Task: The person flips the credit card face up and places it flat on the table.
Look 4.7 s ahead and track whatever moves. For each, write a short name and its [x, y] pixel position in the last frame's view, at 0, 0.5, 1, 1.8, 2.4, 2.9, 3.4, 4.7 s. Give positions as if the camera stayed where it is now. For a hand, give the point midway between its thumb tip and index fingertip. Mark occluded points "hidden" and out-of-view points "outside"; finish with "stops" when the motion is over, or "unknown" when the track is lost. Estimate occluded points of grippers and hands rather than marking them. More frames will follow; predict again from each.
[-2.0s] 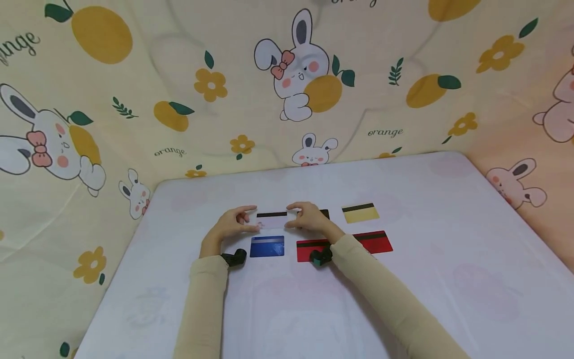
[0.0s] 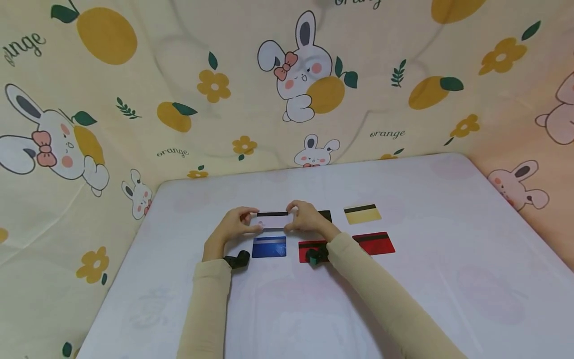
left hand: [267, 220] [267, 221] [267, 221] [266, 219] [277, 218] [284, 221] [285, 221] [282, 210]

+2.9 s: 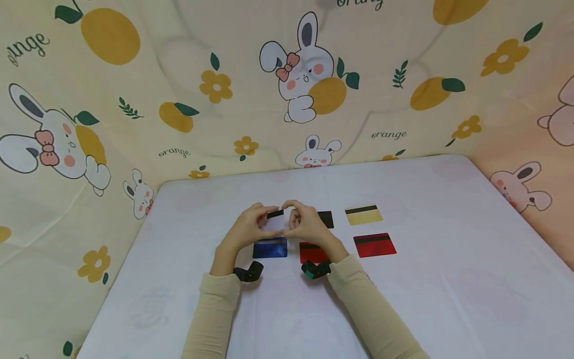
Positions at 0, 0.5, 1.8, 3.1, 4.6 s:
left hand: [285, 222] [286, 222] [284, 210] [275, 209] [265, 210]

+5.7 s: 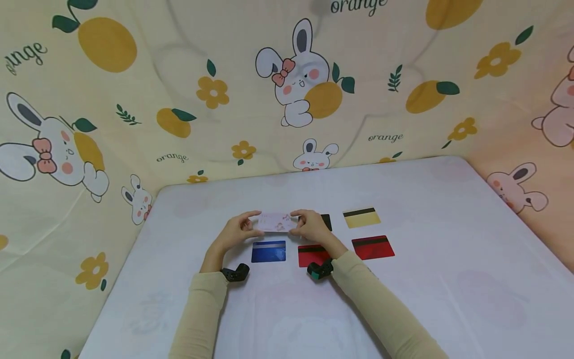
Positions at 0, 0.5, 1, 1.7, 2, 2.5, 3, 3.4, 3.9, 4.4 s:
black VIP card: [326, 220] [326, 220] [326, 220] [326, 220] [326, 220] [326, 220] [326, 220] [326, 220] [313, 226] [315, 225]
left hand: [267, 223] [268, 228] [267, 231] [267, 230] [266, 230] [276, 229] [294, 226] [302, 226] [306, 224] [308, 224]
right hand: [295, 224] [294, 226] [294, 228] [293, 229] [293, 231] [302, 229] [318, 227] [328, 223] [333, 221] [333, 221]

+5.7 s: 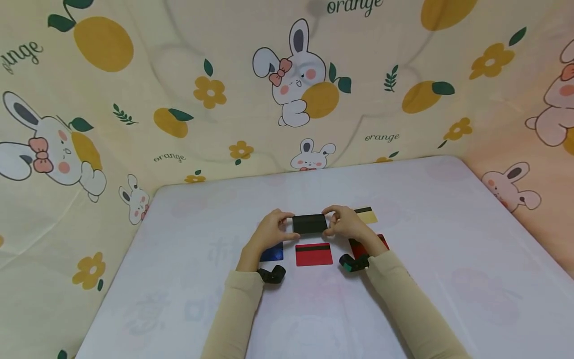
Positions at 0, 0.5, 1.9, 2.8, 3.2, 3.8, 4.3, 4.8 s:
black VIP card: [309, 223] [308, 220] [307, 218] [300, 222] [300, 222] [300, 221] [301, 218] [304, 212]
left hand: [303, 226] [301, 224] [301, 223] [311, 221] [312, 222] [310, 220] [310, 217] [310, 212]
right hand: [328, 224] [328, 221] [324, 214] [315, 221] [314, 221] [314, 219] stops

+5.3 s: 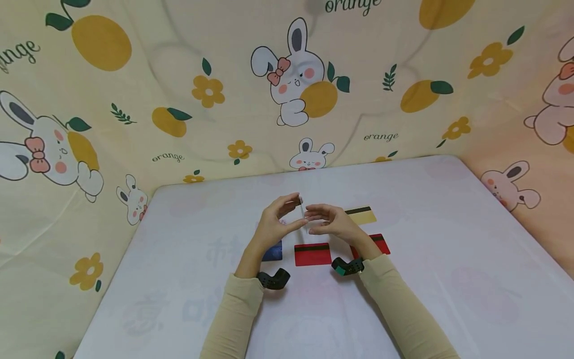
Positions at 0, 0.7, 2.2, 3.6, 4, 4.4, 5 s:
black VIP card: [303, 211] [303, 212] [307, 211] [310, 212] [313, 214] [313, 215] [312, 220]
left hand: [308, 208] [309, 208] [305, 207] [301, 214] [302, 218] [303, 218] [303, 223]
right hand: [313, 219] [311, 222] [319, 221] [329, 214] [331, 216] [333, 217] [330, 221]

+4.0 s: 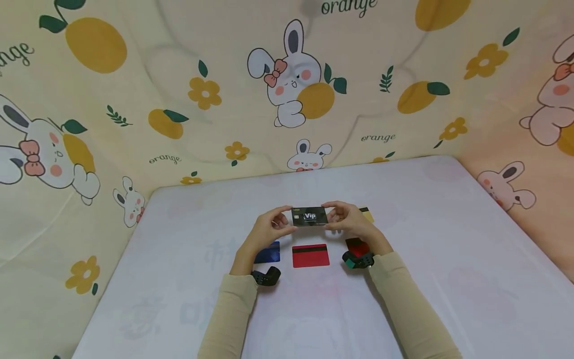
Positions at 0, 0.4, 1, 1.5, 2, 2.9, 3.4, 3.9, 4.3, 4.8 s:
left hand: [300, 219] [300, 220] [300, 225] [298, 227] [298, 228] [298, 229] [297, 229] [306, 226] [320, 226] [337, 225]
right hand: [329, 217] [330, 218] [328, 222] [326, 224] [326, 225] [326, 225] [333, 224] [344, 223] [356, 220] [365, 217]

